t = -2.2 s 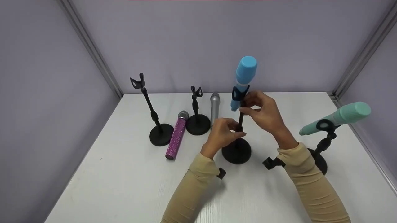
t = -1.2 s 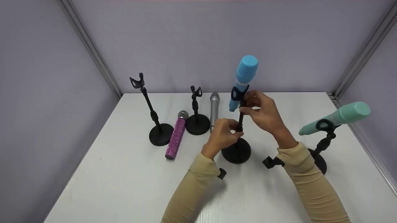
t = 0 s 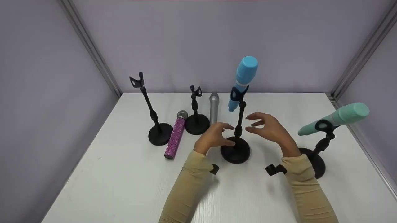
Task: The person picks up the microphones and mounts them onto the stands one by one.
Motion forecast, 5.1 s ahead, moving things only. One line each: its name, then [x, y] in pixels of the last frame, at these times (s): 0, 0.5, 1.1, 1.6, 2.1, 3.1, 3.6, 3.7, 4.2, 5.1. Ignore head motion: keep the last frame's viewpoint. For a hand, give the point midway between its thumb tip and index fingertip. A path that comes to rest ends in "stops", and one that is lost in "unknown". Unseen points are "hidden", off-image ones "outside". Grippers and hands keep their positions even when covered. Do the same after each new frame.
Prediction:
black stand with blue microphone: [241, 116] [241, 116] [240, 115] [241, 115] [241, 115] [245, 113] [252, 109] [253, 109] [262, 104] [273, 97]
left hand: [233, 137] [231, 140] [231, 143] [231, 146] [231, 149] [235, 149] [240, 146] [241, 146] [248, 141] [254, 134]
right hand: [246, 124] [245, 133] [241, 139] [240, 144] [239, 146] [243, 144] [248, 140] [250, 140] [258, 135] [267, 131]

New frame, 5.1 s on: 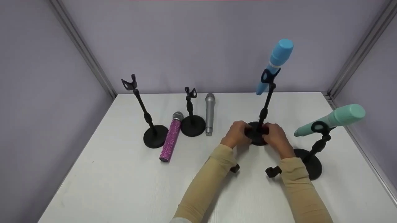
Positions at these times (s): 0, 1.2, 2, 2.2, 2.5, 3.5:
left hand: [250, 135] [250, 132] [231, 125] [220, 124] [210, 123] unknown
right hand: [263, 132] [263, 131] [254, 127] [252, 127] [250, 127] unknown

